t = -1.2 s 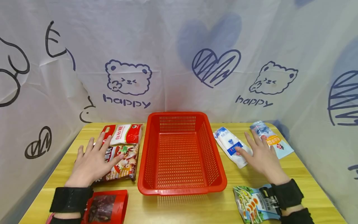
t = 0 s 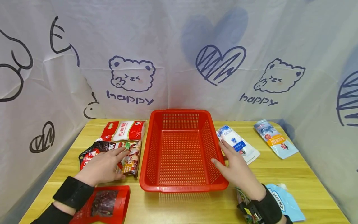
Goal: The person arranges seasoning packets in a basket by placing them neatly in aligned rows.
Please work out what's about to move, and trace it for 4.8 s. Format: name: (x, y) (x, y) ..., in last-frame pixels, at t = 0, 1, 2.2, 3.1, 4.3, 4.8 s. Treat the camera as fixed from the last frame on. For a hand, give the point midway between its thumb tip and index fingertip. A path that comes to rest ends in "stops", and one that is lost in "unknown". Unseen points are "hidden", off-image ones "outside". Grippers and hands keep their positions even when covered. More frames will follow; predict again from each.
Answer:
black fish seasoning packet: (111, 157) (111, 157) (104, 160) (107, 145) (146, 138) (155, 135)
left hand: (129, 162) (133, 161) (125, 158) (121, 147) (158, 145) (169, 144)
right hand: (212, 148) (213, 151) (214, 151) (214, 151) (204, 133) (193, 129)

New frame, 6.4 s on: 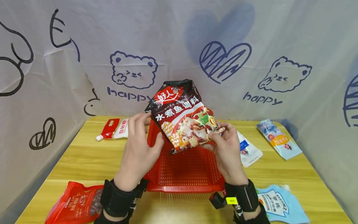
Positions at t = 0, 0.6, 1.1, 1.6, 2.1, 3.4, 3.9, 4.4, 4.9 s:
black fish seasoning packet: (182, 116) (176, 118) (168, 122) (175, 125) (185, 133) (187, 133) (191, 118) (187, 109) (184, 110)
left hand: (157, 124) (160, 122) (152, 123) (154, 123) (163, 128) (163, 129) (149, 134) (151, 141) (151, 142)
right hand: (212, 128) (203, 131) (196, 131) (199, 127) (209, 123) (207, 126) (206, 111) (199, 102) (192, 103)

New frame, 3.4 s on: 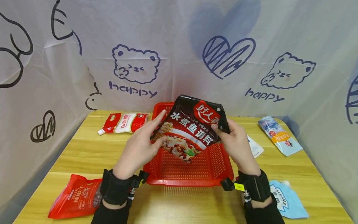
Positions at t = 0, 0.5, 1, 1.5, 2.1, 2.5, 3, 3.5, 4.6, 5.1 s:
black fish seasoning packet: (190, 128) (194, 113) (190, 105) (186, 106) stops
left hand: (165, 124) (151, 129) (153, 136) (153, 137) (153, 137) (153, 137) (153, 137) (153, 137) (150, 128) (145, 115)
right hand: (209, 122) (209, 107) (202, 98) (194, 99) (195, 95) (199, 94) (213, 101) (215, 125) (214, 129) (214, 129)

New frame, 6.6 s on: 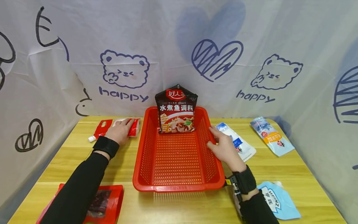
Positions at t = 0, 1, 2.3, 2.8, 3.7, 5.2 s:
red and white spouted sugar pouch: (117, 128) (110, 126) hidden hidden (156, 141) (172, 126)
left hand: (133, 127) (126, 118) (153, 126) (159, 129) (173, 137) (161, 126)
right hand: (206, 132) (205, 132) (205, 132) (205, 132) (198, 129) (202, 127)

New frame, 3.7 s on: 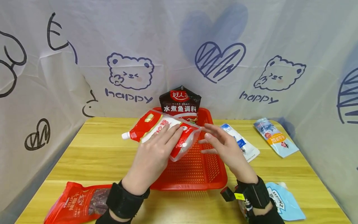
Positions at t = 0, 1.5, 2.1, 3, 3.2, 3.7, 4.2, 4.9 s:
red and white spouted sugar pouch: (165, 133) (181, 121) (181, 120) (174, 123) (174, 122) (183, 128) (189, 132) (195, 139)
left hand: (178, 136) (166, 125) (168, 128) (165, 125) (164, 125) (171, 131) (177, 131) (178, 135)
right hand: (202, 129) (205, 127) (205, 127) (201, 128) (202, 127) (202, 128) (201, 131) (210, 128)

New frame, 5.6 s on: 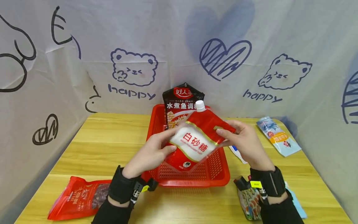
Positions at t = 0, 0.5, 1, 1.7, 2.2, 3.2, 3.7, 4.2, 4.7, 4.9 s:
red and white spouted sugar pouch: (196, 140) (192, 124) (187, 120) (182, 121) stops
left hand: (179, 135) (165, 126) (153, 134) (152, 138) (152, 138) (152, 138) (152, 138) (150, 135) (128, 147) (119, 160)
right hand: (213, 126) (205, 113) (193, 108) (187, 107) (189, 106) (215, 127) (213, 132) stops

